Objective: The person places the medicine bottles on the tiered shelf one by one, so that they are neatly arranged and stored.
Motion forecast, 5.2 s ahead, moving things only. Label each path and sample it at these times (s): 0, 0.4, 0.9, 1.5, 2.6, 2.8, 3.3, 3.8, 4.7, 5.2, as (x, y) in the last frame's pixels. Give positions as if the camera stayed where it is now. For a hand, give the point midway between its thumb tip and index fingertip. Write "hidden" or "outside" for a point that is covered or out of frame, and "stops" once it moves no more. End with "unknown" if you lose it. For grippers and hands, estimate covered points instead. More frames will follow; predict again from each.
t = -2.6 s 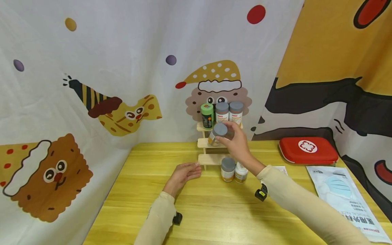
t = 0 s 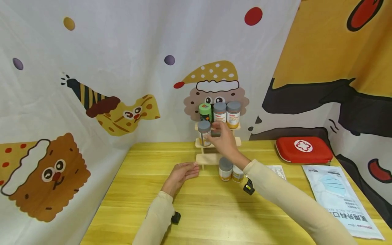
white-capped medicine bottle: (238, 174) (238, 174) (238, 174) (238, 174) (238, 170) (239, 171) (241, 168) (243, 157) (234, 136) (226, 135)
right hand: (210, 130) (216, 134) (225, 145) (238, 161) (241, 165) (241, 165) (243, 162) (245, 151) (237, 133) (229, 132)

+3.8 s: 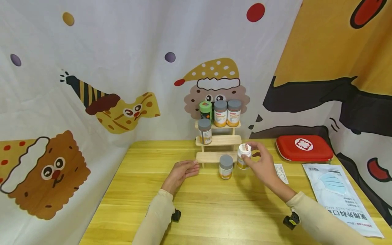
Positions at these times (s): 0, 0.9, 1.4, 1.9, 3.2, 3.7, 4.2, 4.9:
white-capped medicine bottle: (244, 156) (235, 135) (227, 134) (222, 132) stops
right hand: (246, 150) (238, 131) (230, 130) (225, 128) (224, 128) (228, 137) (227, 154) (226, 161)

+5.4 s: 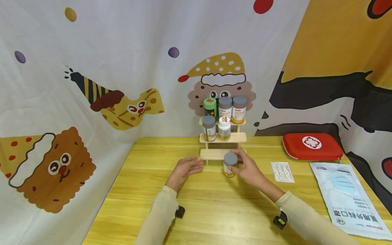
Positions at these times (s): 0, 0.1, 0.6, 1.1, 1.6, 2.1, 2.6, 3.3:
gray-capped bottle with orange and white label: (230, 165) (230, 165) (231, 163) (235, 153) (239, 142) (241, 134) (240, 128) (238, 127)
right hand: (231, 159) (231, 159) (232, 156) (236, 149) (241, 138) (244, 128) (243, 122) (240, 120)

